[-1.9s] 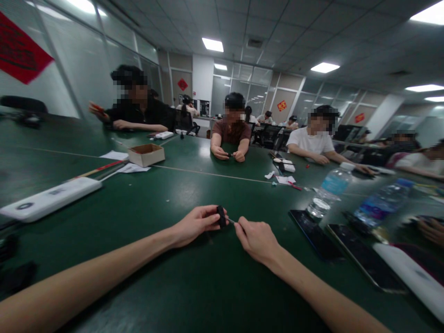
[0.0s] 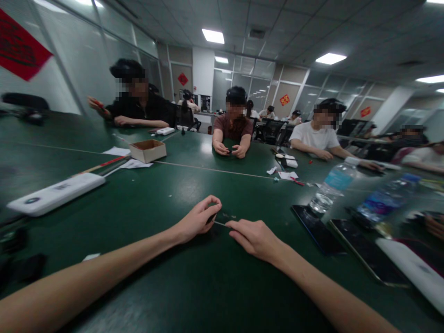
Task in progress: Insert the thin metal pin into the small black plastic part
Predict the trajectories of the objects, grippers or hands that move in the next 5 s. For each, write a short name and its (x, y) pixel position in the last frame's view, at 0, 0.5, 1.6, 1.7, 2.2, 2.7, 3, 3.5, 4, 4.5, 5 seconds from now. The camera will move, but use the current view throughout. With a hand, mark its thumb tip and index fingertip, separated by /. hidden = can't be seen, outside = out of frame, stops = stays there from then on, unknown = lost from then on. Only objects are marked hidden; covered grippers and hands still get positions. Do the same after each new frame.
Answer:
small black plastic key fob: (211, 217) (212, 215) (210, 208) (209, 208) (208, 208) (209, 210) (212, 212) (219, 213) (226, 213) (226, 215) (224, 217)
thin black-handled screwdriver: (232, 228) (232, 227) (226, 232) (228, 229) (245, 214) (234, 211) (248, 206) (239, 215) (244, 214) stops
small black plastic cover: hidden hidden hidden (214, 203) (226, 215) (226, 217) (235, 208) (228, 213) (231, 212) (230, 214) hidden
left hand: (220, 205)/(222, 208) (217, 202)/(221, 206) (209, 198)/(212, 199) (208, 197)/(212, 199) (210, 196)/(213, 200) (211, 196)/(214, 199) (216, 198)/(218, 199) (230, 218)/(233, 204) (229, 220)/(236, 211) (230, 223)/(238, 221) (229, 224)/(238, 220)
right hand: (235, 236)/(226, 227) (235, 234)/(227, 227) (225, 233)/(221, 236) (227, 231)/(222, 234) (242, 216)/(239, 218) (229, 222)/(230, 215) (238, 209)/(238, 208) (234, 218)/(231, 215) (235, 219)/(234, 217) (232, 221)/(235, 222) (229, 223)/(240, 220)

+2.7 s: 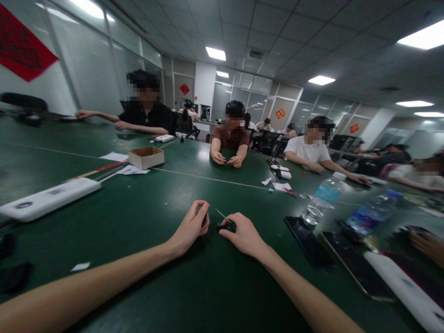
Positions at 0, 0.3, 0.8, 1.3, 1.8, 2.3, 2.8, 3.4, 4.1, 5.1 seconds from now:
small black plastic key fob: (205, 220) (208, 221) (215, 223) (221, 223) (221, 226) (220, 227) (213, 215) (210, 219) (208, 225) (209, 220)
thin black-handled screwdriver: (229, 221) (242, 216) (234, 225) (239, 225) (239, 225) (241, 223) (235, 224) (228, 234) (228, 240) (227, 239)
small black plastic cover: (221, 228) (230, 218) (223, 223) (227, 222) (226, 224) hidden hidden hidden hidden hidden
left hand: (208, 206)/(210, 209) (213, 208)/(215, 209) (225, 229)/(229, 214) (224, 230)/(231, 222) (225, 233)/(232, 231) (224, 235)/(233, 230) (214, 213)/(220, 211) (211, 219)/(214, 217) (213, 213)/(214, 220) (209, 209)/(213, 214)
right hand: (223, 232)/(225, 225) (233, 220)/(233, 218) (229, 228)/(226, 225) (230, 229)/(229, 228) (227, 232)/(230, 232) (224, 234)/(234, 230) (233, 229)/(231, 224) (228, 237)/(222, 231) (227, 241)/(222, 240) (226, 238)/(221, 241)

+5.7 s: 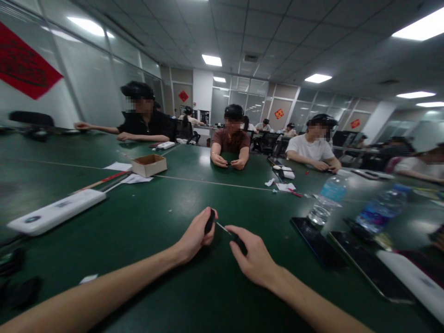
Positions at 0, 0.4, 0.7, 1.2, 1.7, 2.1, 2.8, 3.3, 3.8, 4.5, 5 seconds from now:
left hand: (210, 211)/(218, 219) (210, 210)/(214, 224) (210, 210)/(215, 224) (210, 211)/(214, 224) (210, 211)/(215, 224) (210, 211)/(215, 223) (211, 212)/(216, 223) (211, 212)/(215, 225) (213, 214)/(218, 221) (214, 212)/(216, 224) (213, 213)/(213, 228)
right hand: (233, 243)/(228, 230) (232, 247)/(227, 234) (232, 250)/(225, 239) (232, 250)/(224, 239) (234, 249)/(226, 238) stops

